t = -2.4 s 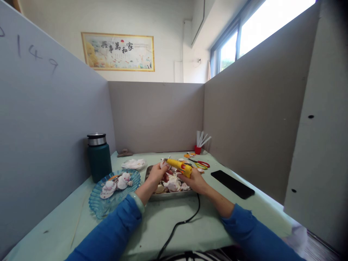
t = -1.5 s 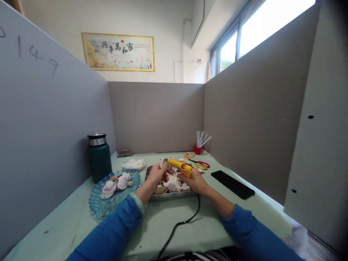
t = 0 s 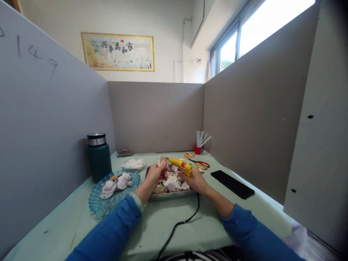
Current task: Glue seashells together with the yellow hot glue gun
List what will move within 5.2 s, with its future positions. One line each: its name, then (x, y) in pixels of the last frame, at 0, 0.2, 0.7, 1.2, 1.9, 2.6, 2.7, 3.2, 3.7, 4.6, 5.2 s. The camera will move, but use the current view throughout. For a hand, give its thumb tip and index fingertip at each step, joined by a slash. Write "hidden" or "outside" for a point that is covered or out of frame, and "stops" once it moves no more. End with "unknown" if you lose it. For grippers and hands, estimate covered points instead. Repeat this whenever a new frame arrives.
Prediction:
yellow hot glue gun: (181, 164) (181, 164) (181, 164) (180, 165) (180, 165) (181, 165) (181, 165) (181, 164) (182, 163) (182, 163) (174, 181)
right hand: (179, 173)/(178, 172) (179, 172)/(180, 172) (179, 173)/(180, 173) (178, 174)/(178, 173) (178, 174)/(178, 172) (179, 173)/(178, 172) (179, 173)/(178, 172) (179, 173)/(179, 172) (180, 172)/(180, 172) (179, 172)/(180, 171) (177, 161)/(177, 163)

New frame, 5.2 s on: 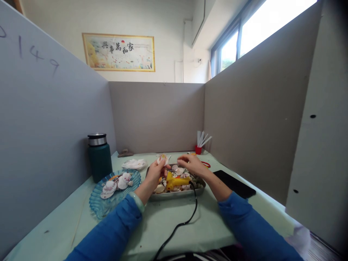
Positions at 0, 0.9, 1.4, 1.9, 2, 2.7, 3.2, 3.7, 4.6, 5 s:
white and tan seashell cluster: (163, 159) (169, 163) (170, 163) (170, 164) (170, 164) (170, 164) (168, 162) (166, 161) (171, 165) (171, 165)
left hand: (167, 159)/(166, 163) (174, 164)/(173, 167) (175, 164)/(173, 170) (175, 164)/(175, 171) (175, 165)/(175, 171) (176, 165)/(175, 173) (173, 164)/(172, 169) (170, 162)/(169, 168) (175, 166)/(175, 175) (175, 167)/(175, 174)

